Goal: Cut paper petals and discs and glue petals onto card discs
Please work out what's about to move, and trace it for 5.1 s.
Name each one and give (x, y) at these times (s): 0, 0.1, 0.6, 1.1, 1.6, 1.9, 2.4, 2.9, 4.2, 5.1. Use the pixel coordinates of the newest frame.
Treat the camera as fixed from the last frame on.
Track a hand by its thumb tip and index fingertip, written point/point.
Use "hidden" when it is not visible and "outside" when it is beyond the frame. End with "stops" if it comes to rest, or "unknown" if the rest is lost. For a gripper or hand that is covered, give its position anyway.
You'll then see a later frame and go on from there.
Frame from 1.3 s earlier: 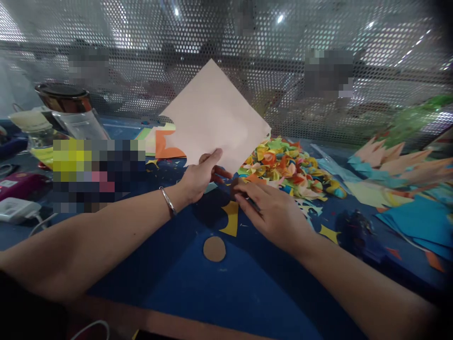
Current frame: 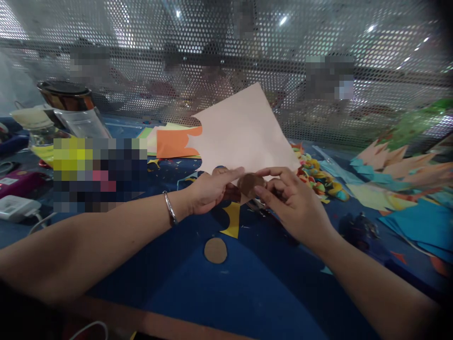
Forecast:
pale pink paper sheet: (242, 135) (240, 139) (247, 160) (238, 157) (236, 153) (241, 154) (237, 157) (229, 160) (249, 158) (255, 161)
larger brown cardboard disc: (250, 185) (249, 184) (248, 177) (241, 171) (239, 168) (243, 171) (248, 173) (247, 172) (251, 174) (252, 182)
small dark scissors: hidden hidden (262, 205) (256, 205) (270, 203) (273, 194) (274, 190) (266, 186) (274, 188) (275, 189)
left hand: (249, 170)/(244, 181) (257, 183)/(241, 184) (256, 179)/(255, 172) (246, 171)/(247, 166) (246, 171)/(244, 164) (249, 172)/(249, 169) (252, 174)/(234, 183) (254, 173)/(247, 174) (260, 175)/(261, 171) (260, 182)/(234, 183)
right hand: (257, 187)/(256, 178) (255, 188)/(255, 177) (260, 181)/(263, 193) (260, 214)/(268, 218) (267, 198)/(273, 205) (263, 186)/(272, 195) (265, 173)/(267, 190) (265, 171)/(257, 196) (271, 177)/(271, 202) (271, 182)/(280, 209)

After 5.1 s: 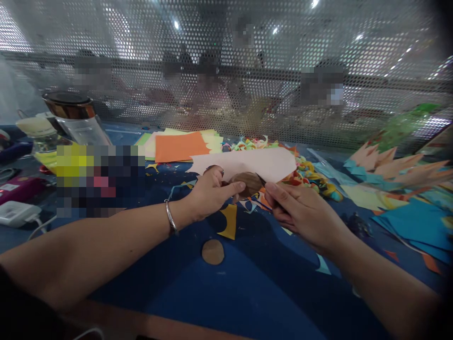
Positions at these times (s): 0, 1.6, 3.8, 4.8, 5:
pale pink paper sheet: (249, 164) (262, 167) hidden (267, 165) (267, 165)
left hand: (254, 184)/(229, 185) (252, 192)/(241, 164) unknown
right hand: (264, 184)/(274, 210) (264, 185)/(273, 214) (252, 195)/(255, 195) (263, 185)/(265, 209) (264, 187)/(267, 211)

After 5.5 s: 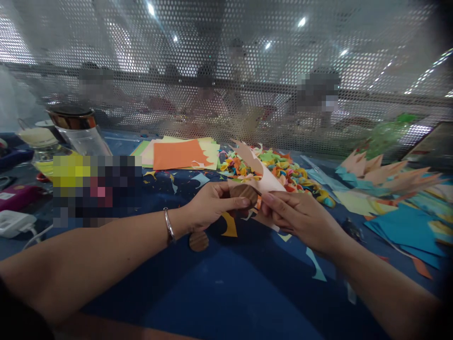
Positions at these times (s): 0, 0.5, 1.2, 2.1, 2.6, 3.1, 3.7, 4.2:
pale pink paper sheet: (263, 175) (264, 174) (261, 176) (263, 190) (260, 191) (253, 190) stops
larger brown cardboard disc: (243, 197) (244, 199) (240, 201) (243, 204) (240, 206) (237, 207) stops
left hand: (258, 203)/(250, 204) (256, 208)/(253, 204) (250, 212)/(251, 208) (249, 218)/(235, 215) (248, 219)/(240, 217) (244, 220)/(236, 221) (242, 223)/(235, 221) (242, 221)/(234, 214)
right hand: (261, 194)/(268, 219) (263, 196)/(274, 221) (262, 201)/(279, 224) (261, 206)/(278, 226) (261, 207)/(277, 227) (261, 208)/(285, 228) stops

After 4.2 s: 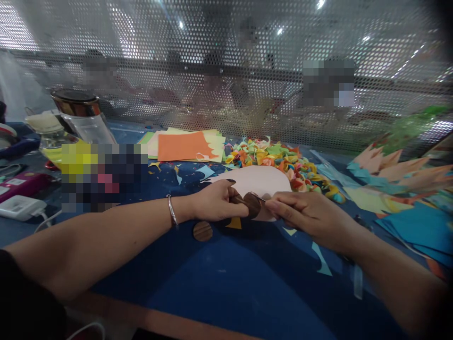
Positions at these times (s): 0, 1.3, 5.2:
pale pink paper sheet: (258, 182) (252, 188) (202, 149)
larger brown cardboard disc: (239, 199) (245, 234) (245, 234)
small dark scissors: (260, 199) (273, 180) (325, 158)
orange paper sheet: (183, 146) (183, 146) (256, 60)
left hand: (247, 213)/(239, 206) (240, 165)/(239, 186) (207, 76)/(203, 67)
right hand: (266, 202)/(289, 222) (275, 186)/(285, 204) (305, 163)/(308, 178)

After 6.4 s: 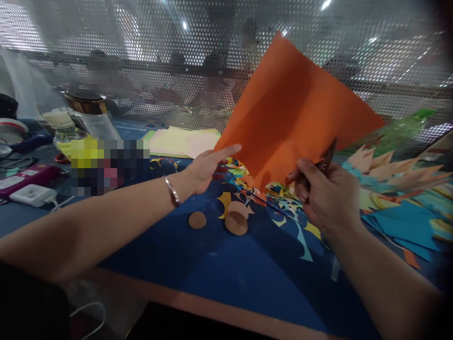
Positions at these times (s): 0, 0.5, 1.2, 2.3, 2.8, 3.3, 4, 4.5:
smaller brown cardboard disc: (197, 220) (198, 223) (242, 185) (230, 175) (228, 181) (226, 175) (239, 191) (243, 196)
small dark scissors: (326, 159) (307, 162) (303, 163) (279, 173) (276, 176) (287, 171) (264, 196) (265, 199)
orange paper sheet: (290, 113) (274, 134) (264, 128) (268, 118) (261, 149) (239, 111) (240, 164) (239, 168)
left hand: (242, 147)/(232, 155) (212, 225)/(205, 216) (249, 189)/(234, 184) (237, 178)/(234, 175) (238, 183)/(233, 180) (234, 174)/(228, 176) (250, 198)/(242, 195) (239, 186)/(247, 192)
right hand: (295, 159)/(300, 173) (282, 164)/(287, 174) (273, 165)/(281, 180) (260, 176)/(271, 189) (261, 181)/(269, 192) (265, 178)/(273, 185) (243, 200)/(243, 190) (244, 204)/(245, 193)

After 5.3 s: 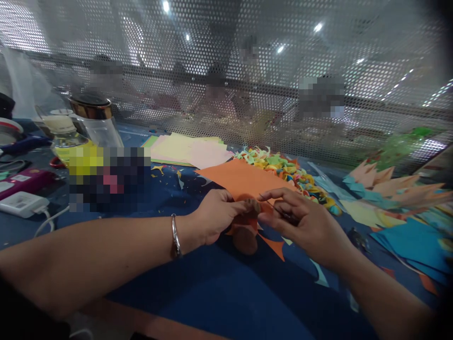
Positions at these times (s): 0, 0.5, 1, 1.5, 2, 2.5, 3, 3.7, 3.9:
smaller brown cardboard disc: (248, 205) (244, 188) (249, 190) (253, 193) (255, 191) (249, 191) (238, 185) (244, 189) (243, 188)
small dark scissors: (276, 204) (274, 195) (273, 196) (271, 197) (271, 199) (270, 203) stops
orange paper sheet: (244, 181) (234, 176) (237, 175) (239, 179) (244, 178) (249, 178) (245, 177) stops
left hand: (260, 204)/(258, 210) (248, 186)/(245, 191) (257, 187)/(251, 193) (265, 191)/(257, 192) (262, 189)/(260, 190) (258, 190)/(259, 187) (246, 185)/(244, 187) (253, 188)/(250, 183) (252, 186)/(249, 182)
right hand: (259, 213)/(259, 205) (269, 197)/(269, 215) unknown

